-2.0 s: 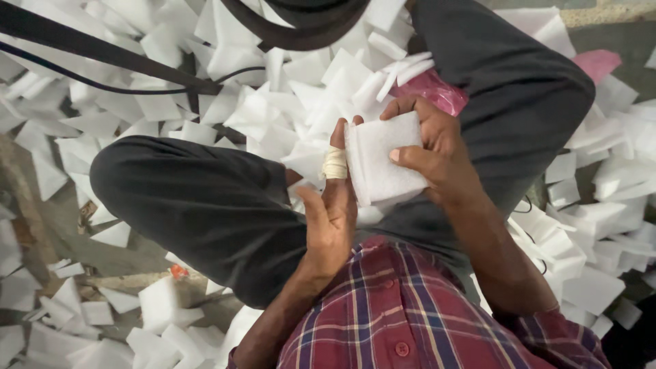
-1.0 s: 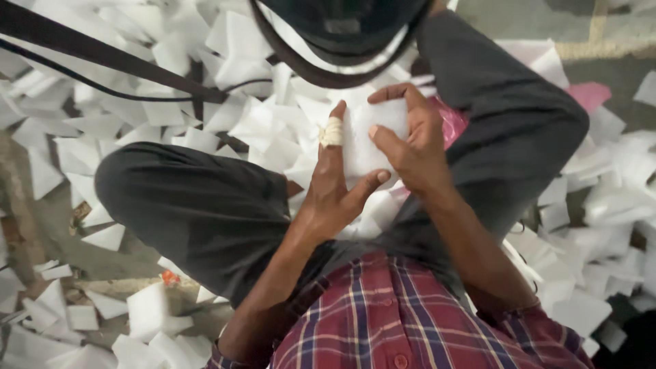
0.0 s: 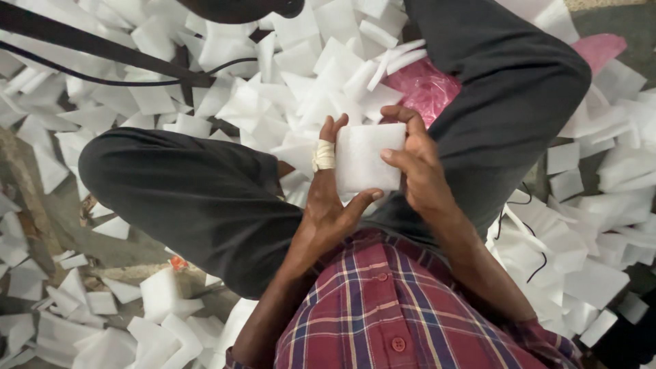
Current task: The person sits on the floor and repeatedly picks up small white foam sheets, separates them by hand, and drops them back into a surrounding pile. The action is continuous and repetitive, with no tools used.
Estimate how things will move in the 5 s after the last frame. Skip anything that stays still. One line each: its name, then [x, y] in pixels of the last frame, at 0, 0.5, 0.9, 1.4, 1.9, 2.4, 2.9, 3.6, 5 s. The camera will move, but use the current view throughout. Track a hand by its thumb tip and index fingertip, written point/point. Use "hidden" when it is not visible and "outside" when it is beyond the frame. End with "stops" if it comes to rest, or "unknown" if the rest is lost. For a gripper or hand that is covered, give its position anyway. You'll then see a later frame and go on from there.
white folded foam piece: [369, 157] [363, 121] [343, 89] [341, 153] [362, 181] [375, 170] [342, 89] [368, 160] [369, 158]
left hand: [379, 194]/[325, 121] [360, 182]/[323, 128] [319, 155]/[294, 105] [300, 159]/[310, 132] [332, 177]/[336, 151] [336, 162]/[340, 132] [294, 70]/[294, 24] [340, 142]/[340, 111] [304, 139]/[346, 123]
right hand: [384, 151]/[384, 110] [382, 149]/[372, 134] [372, 139]/[361, 120] [399, 153]/[393, 126] [389, 163]/[391, 127] [386, 131]/[378, 120] [367, 32]/[362, 39] [380, 128]/[377, 111] [396, 150]/[400, 110]

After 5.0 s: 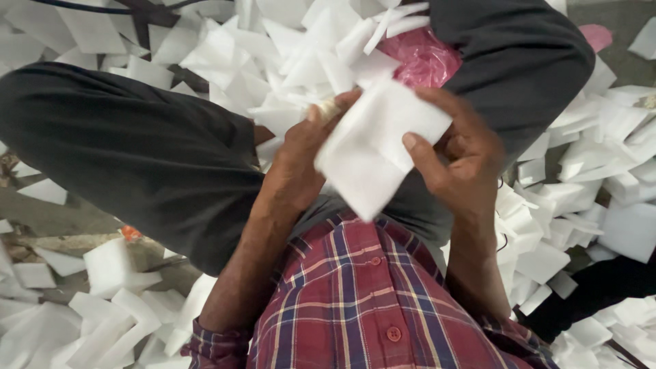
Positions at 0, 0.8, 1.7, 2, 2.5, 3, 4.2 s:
white folded foam piece: [379, 144] [358, 4] [387, 97] [389, 130] [403, 158] [391, 151] [368, 161]
left hand: [313, 112]/[355, 101] [264, 28]/[336, 26] [341, 128]/[366, 126] [338, 154]/[366, 132] [332, 169]/[375, 151] [308, 130]/[377, 136] [340, 169]/[360, 151]
right hand: [410, 138]/[423, 95] outside [406, 132]/[433, 83] [426, 170]/[449, 123] [479, 161]/[488, 137] [446, 162]/[459, 149] [410, 149]/[417, 102]

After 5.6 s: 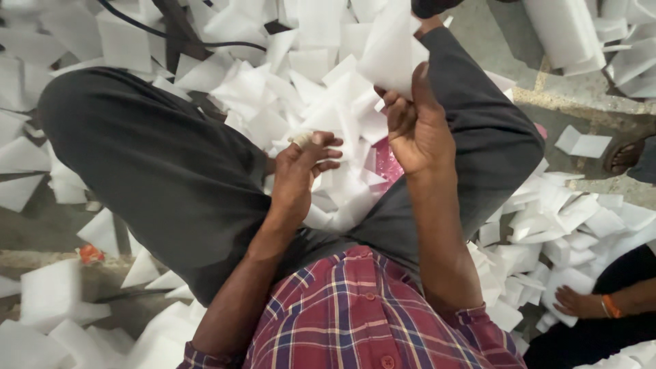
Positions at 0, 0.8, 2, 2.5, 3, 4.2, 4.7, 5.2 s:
white folded foam piece: [393, 51] [391, 143] hidden hidden hidden hidden hidden hidden
white folded foam sheet: hidden hidden hidden [120, 178] [98, 200] [275, 165] [319, 155] [326, 137]
left hand: [318, 136]/[331, 133] [345, 168]/[344, 153] [325, 144]/[322, 132] [113, 253]/[111, 251] [114, 195]/[84, 211] [227, 187]/[213, 176] [235, 143]/[276, 117] [249, 120]/[290, 98]
right hand: [427, 69]/[400, 68] [393, 173]/[407, 162] outside unknown

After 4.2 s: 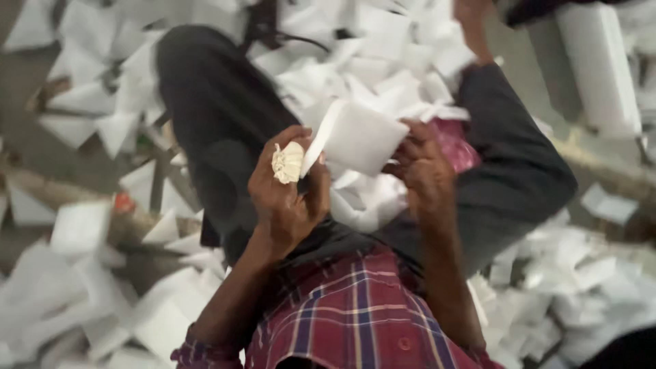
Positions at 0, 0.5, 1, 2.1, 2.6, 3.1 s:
white folded foam sheet: [354, 138] [394, 135] [404, 119] [394, 141] [404, 162] [389, 157]
left hand: [322, 148]/[314, 134] [331, 108]/[363, 92] [349, 88]/[378, 76] [370, 120]/[380, 107] [360, 176]/[373, 148] [358, 170]/[363, 158]
right hand: [423, 164]/[407, 127] [419, 142]/[421, 127] [435, 130]/[438, 120] [406, 149]/[405, 138] [423, 171]/[432, 151] [391, 214]/[413, 162]

